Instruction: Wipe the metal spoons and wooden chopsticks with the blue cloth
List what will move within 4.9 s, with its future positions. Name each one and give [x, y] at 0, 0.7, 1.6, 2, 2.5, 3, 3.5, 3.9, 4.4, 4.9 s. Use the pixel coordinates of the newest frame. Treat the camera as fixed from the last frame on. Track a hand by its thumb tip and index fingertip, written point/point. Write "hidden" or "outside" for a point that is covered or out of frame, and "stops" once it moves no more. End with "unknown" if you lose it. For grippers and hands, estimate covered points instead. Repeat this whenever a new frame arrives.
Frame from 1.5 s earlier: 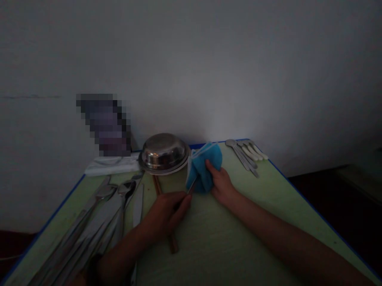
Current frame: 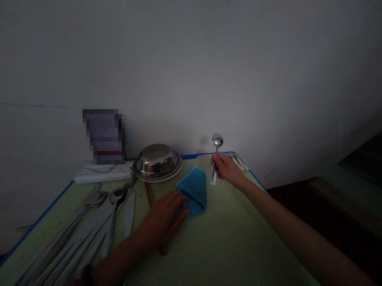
blue cloth: [194, 191] [194, 191] [194, 191] [191, 193] [185, 192] [185, 193] [186, 193] [187, 194] [187, 193] [169, 214]
round-bowled metal spoon: [215, 159] [226, 167] [227, 167] [223, 167] stops
square-tipped metal spoon: [112, 220] [112, 220] [112, 220] [112, 220] [112, 220] [112, 220] [112, 220] [105, 215] [94, 198] [98, 223]
pair of wooden chopsticks: [154, 214] [154, 214] [154, 214] [154, 214] [154, 214] [154, 214] [154, 214] [154, 214] [154, 214] [146, 229]
left hand: [187, 212]/[189, 207] [184, 211]/[188, 210] [184, 210]/[189, 209] [177, 202]/[178, 203] [137, 205]/[121, 215] [113, 202]/[95, 212] [117, 212]/[91, 229] [104, 217]/[92, 228] [103, 199]/[83, 217] [111, 209]/[95, 221]
right hand: [212, 158]/[209, 168] [220, 165]/[223, 168] [220, 162]/[224, 163] [196, 177]/[200, 180] [170, 200]/[180, 194] [173, 193]/[182, 194] [175, 192]/[183, 194] [177, 191]/[183, 194] [177, 191]/[183, 194] [149, 231]/[163, 219]

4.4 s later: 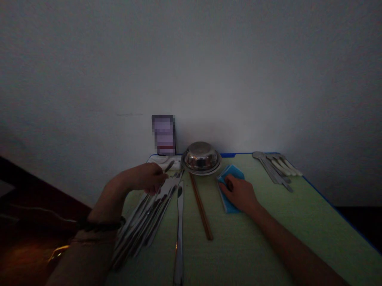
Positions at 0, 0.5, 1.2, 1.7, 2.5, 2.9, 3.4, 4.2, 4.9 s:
blue cloth: [230, 187] [215, 202] [247, 177] [233, 174] [242, 176] [231, 178] [237, 177] [231, 179] [241, 171]
square-tipped metal spoon: [160, 178] [161, 197] [209, 199] [216, 202] [219, 204] [217, 209] [226, 203] [226, 200] [232, 186]
pair of wooden chopsticks: [201, 207] [194, 210] [192, 206] stops
left hand: [169, 178]/[158, 189] [172, 188]/[163, 194] [219, 188]/[214, 202] [223, 187]/[225, 196] [228, 190]/[227, 203] [227, 195]/[226, 207] [233, 199]/[230, 211] [232, 202]/[230, 211] [229, 192]/[230, 203]
right hand: [221, 183]/[227, 187] [200, 212]/[210, 205] [265, 156]/[269, 167] [237, 180]/[234, 180] [243, 175]/[247, 174] [239, 177]/[241, 178] [236, 178]/[239, 184] [236, 183]/[234, 179] [255, 170]/[254, 172]

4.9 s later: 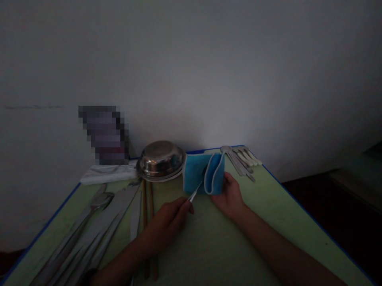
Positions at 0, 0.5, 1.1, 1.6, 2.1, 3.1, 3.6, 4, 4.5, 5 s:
blue cloth: [204, 174] [202, 179] [203, 178] [206, 179] [212, 173] [205, 177] [205, 177] [208, 175] stops
square-tipped metal spoon: [196, 191] [196, 197] [193, 198] [200, 191] [206, 192] [202, 192] stops
left hand: [190, 203]/[192, 214] [192, 209]/[191, 221] [191, 208]/[189, 220] [191, 208]/[188, 222] [193, 223]/[192, 232] [195, 212]/[191, 225] [194, 216]/[187, 228] [191, 218]/[185, 231] [189, 218]/[187, 230] [189, 212]/[187, 227]
right hand: [218, 170]/[217, 172] [206, 176]/[203, 178] [203, 181]/[204, 172] [213, 171]/[212, 185] [216, 169]/[210, 170] [208, 174]/[203, 175] [211, 170]/[204, 174] [214, 168]/[209, 167] stops

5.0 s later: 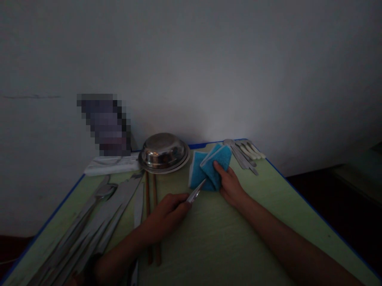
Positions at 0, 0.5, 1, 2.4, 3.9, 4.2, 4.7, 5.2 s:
square-tipped metal spoon: [204, 181] [203, 183] [203, 184] [199, 187] [199, 190] [201, 188] stops
right hand: [215, 162]/[211, 160] [212, 165]/[208, 163] [213, 164]/[207, 167] [208, 170]/[206, 167] [211, 170]/[210, 163] [219, 170]/[215, 160] [211, 170]/[211, 159] [212, 171]/[209, 162]

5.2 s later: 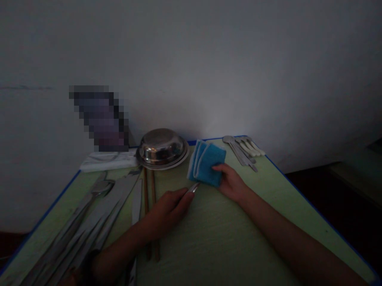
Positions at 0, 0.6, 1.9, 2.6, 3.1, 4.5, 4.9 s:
left hand: [194, 195]/[189, 210] [195, 196]/[189, 212] [195, 200]/[188, 215] [193, 200]/[185, 216] [188, 190]/[182, 208] [190, 189]/[186, 207] [188, 187]/[187, 203]
right hand: [211, 168]/[209, 159] [207, 168]/[205, 162] [209, 163]/[207, 159] [219, 155]/[212, 156] [210, 169]/[208, 157] [208, 166]/[208, 159] [211, 161]/[209, 158]

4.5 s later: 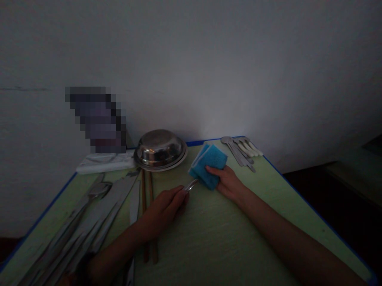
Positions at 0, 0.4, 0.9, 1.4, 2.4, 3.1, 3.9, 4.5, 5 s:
blue cloth: [208, 165] [206, 163] [206, 163] [210, 162] [212, 160] [211, 162] [211, 161] [203, 170] [198, 167]
square-tipped metal spoon: [196, 180] [196, 178] [197, 177] [199, 179] [202, 175] [201, 177] [203, 178] [205, 175] [200, 171]
left hand: [188, 190]/[184, 208] [186, 188]/[186, 204] [185, 187]/[184, 204] [188, 189]/[186, 205] [184, 194]/[187, 203] [184, 196]/[181, 212] [190, 196]/[186, 210] [193, 196]/[187, 212] [189, 191]/[185, 205]
right hand: [206, 167]/[207, 160] [209, 162]/[207, 158] [210, 162]/[207, 157] [208, 165]/[208, 158] [216, 157]/[212, 156] [214, 158]/[211, 157] [212, 158]/[210, 157] [209, 168]/[203, 176] [193, 180]/[195, 173]

